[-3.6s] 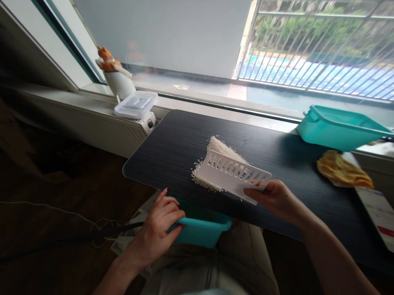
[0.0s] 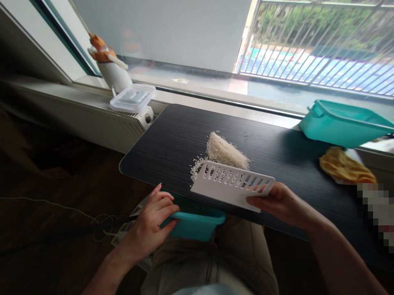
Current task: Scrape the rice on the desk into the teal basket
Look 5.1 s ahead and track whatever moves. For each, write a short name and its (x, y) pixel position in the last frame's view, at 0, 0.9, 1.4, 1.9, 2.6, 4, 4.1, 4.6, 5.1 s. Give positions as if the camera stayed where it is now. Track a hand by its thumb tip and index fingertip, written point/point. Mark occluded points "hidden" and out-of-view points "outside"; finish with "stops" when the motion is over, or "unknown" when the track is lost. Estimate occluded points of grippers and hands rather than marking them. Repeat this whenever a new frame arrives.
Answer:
white slotted plastic scraper: (231, 184) (220, 177) (210, 179) (243, 190) (281, 194) (278, 190) (275, 192) (276, 208) (267, 201)
teal plastic basket: (193, 219) (191, 218) (189, 218) (203, 228) (239, 247) (232, 241) (232, 242) (231, 240) (228, 237)
left hand: (176, 214)/(180, 214) (173, 213)/(178, 213) (170, 214)/(176, 214) (182, 225)/(188, 225) (214, 236)/(222, 237) (209, 231)/(216, 231) (209, 230)/(216, 230) (208, 230)/(214, 231) (204, 228)/(211, 229)
right hand: (248, 200)/(239, 198) (234, 193)/(229, 196) (227, 197)/(224, 200) (266, 209)/(257, 203) (299, 215)/(286, 209) (295, 210)/(282, 206) (294, 213)/(281, 208) (298, 228)/(282, 220) (287, 219)/(273, 213)

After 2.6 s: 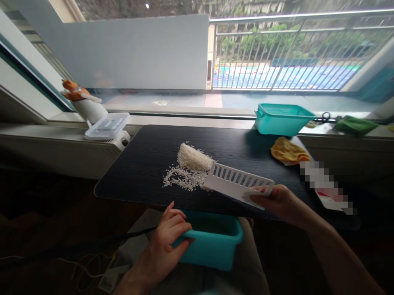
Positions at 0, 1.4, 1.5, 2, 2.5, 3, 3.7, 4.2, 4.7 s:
white slotted plastic scraper: (238, 184) (235, 182) (233, 184) (237, 197) (228, 193) (228, 190) (220, 188) (219, 185) (169, 155)
teal plastic basket: (208, 239) (203, 236) (203, 236) (202, 235) (199, 233) (195, 231) (190, 230) (187, 230) (181, 230)
pile of white rice: (191, 165) (190, 165) (190, 165) (191, 165) (190, 164) (190, 164) (190, 164) (188, 164) (182, 172)
left hand: (186, 235)/(192, 234) (182, 232)/(188, 230) (183, 231)/(187, 230) (181, 231)/(186, 231) (177, 231)/(183, 230) (175, 229)/(181, 228) (171, 228)/(176, 227) (168, 227)/(174, 226) (164, 230)/(168, 229)
right hand: (251, 197)/(245, 197) (246, 195)/(241, 195) (246, 197)/(240, 197) (251, 209)/(243, 206) (242, 204)/(235, 202) (241, 201)/(236, 200) (233, 201)/(227, 198) (230, 197)/(224, 195) (182, 160)/(181, 163)

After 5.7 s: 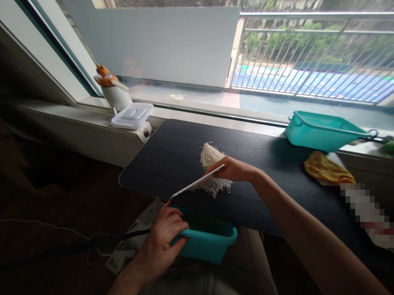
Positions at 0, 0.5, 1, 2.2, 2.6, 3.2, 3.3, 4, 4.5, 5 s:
white slotted plastic scraper: (197, 182) (245, 185) (260, 198) (243, 196) (233, 195) (219, 194) (224, 192) (239, 210) (226, 198) (225, 208)
teal plastic basket: (203, 235) (210, 238) (213, 240) (208, 238) (201, 234) (196, 231) (196, 230) (194, 230) (192, 229) (186, 227)
left hand: (182, 231)/(189, 231) (191, 232)/(198, 231) (192, 233)/(199, 233) (188, 233)/(194, 233) (181, 230)/(188, 230) (177, 228)/(182, 226) (177, 227)/(182, 226) (176, 226)/(180, 228) (173, 227)/(178, 226) (168, 226)/(172, 225)
right hand: (212, 176)/(204, 175) (258, 191)/(249, 188) (272, 208)/(262, 204) (262, 214)/(254, 214) unknown

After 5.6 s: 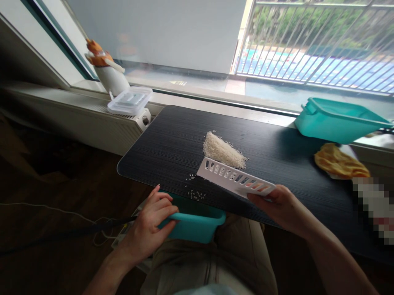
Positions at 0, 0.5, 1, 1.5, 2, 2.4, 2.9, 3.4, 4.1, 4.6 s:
white slotted plastic scraper: (234, 179) (228, 178) (227, 200) (253, 180) (249, 189) (250, 203) (239, 178) (241, 182) (233, 176) (233, 191)
teal plastic basket: (193, 220) (193, 219) (191, 218) (206, 227) (207, 227) (207, 228) (205, 227) (205, 226) (202, 224) (200, 223)
left hand: (174, 215)/(179, 215) (174, 215)/(179, 215) (173, 216)/(177, 216) (185, 220)/(191, 221) (186, 221)/(191, 221) (186, 221)/(191, 221) (185, 220)/(191, 221) (183, 220)/(190, 220) (181, 218)/(187, 218) (181, 217)/(186, 217)
right hand: (247, 198)/(241, 201) (241, 196)/(234, 197) (246, 209)/(238, 209) (265, 198)/(257, 193) (265, 205)/(254, 198) (268, 217)/(255, 210) (254, 195)/(244, 193) (256, 200)/(246, 198) (247, 193)/(239, 195) (249, 207)/(238, 202)

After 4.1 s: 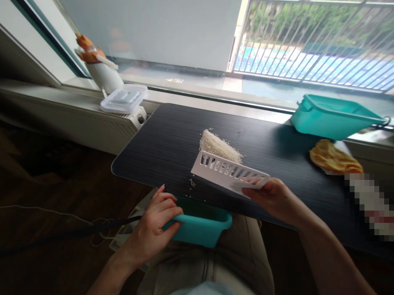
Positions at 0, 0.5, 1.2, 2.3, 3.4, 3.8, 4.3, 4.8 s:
white slotted plastic scraper: (229, 174) (230, 189) (268, 174) (252, 177) (280, 197) (274, 199) (260, 205) (248, 191)
teal plastic basket: (198, 222) (197, 221) (214, 231) (213, 229) (216, 231) (214, 230) (212, 229) (211, 228)
pile of white rice: (219, 147) (218, 152) (216, 151) (215, 150) (217, 156) stops
left hand: (177, 217)/(183, 217) (177, 216)/(182, 216) (192, 222)/(198, 225) (191, 221)/(197, 222) (193, 222)/(198, 224) (192, 222)/(198, 224) (190, 220)/(195, 223) (188, 221)/(194, 221)
right hand: (243, 190)/(236, 192) (245, 205)/(235, 200) (277, 193)/(270, 186) (262, 196)/(253, 192) (291, 217)/(281, 209) (289, 221)/(278, 212) (278, 222)/(266, 213) (265, 210)/(253, 202)

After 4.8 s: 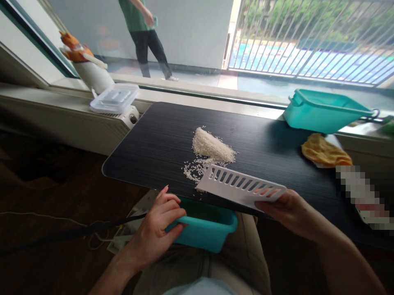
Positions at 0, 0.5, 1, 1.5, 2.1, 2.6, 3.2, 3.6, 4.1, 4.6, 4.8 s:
white slotted plastic scraper: (240, 187) (236, 178) (231, 188) (240, 195) (252, 188) (248, 205) (253, 200) (244, 205) (237, 191) (232, 193) (226, 174)
teal plastic basket: (203, 225) (199, 223) (196, 223) (196, 223) (203, 226) (203, 226) (205, 231) (201, 237) (204, 232) (202, 229) (198, 228)
right hand: (256, 205)/(244, 197) (250, 195)/(240, 191) (246, 201)/(238, 201) (254, 204)/(246, 199) (266, 201)/(258, 196) (264, 217)/(254, 211) (271, 218)/(257, 209) (269, 220)/(257, 215) (254, 201)/(243, 196) (249, 203)/(239, 197) (240, 190)/(232, 182)

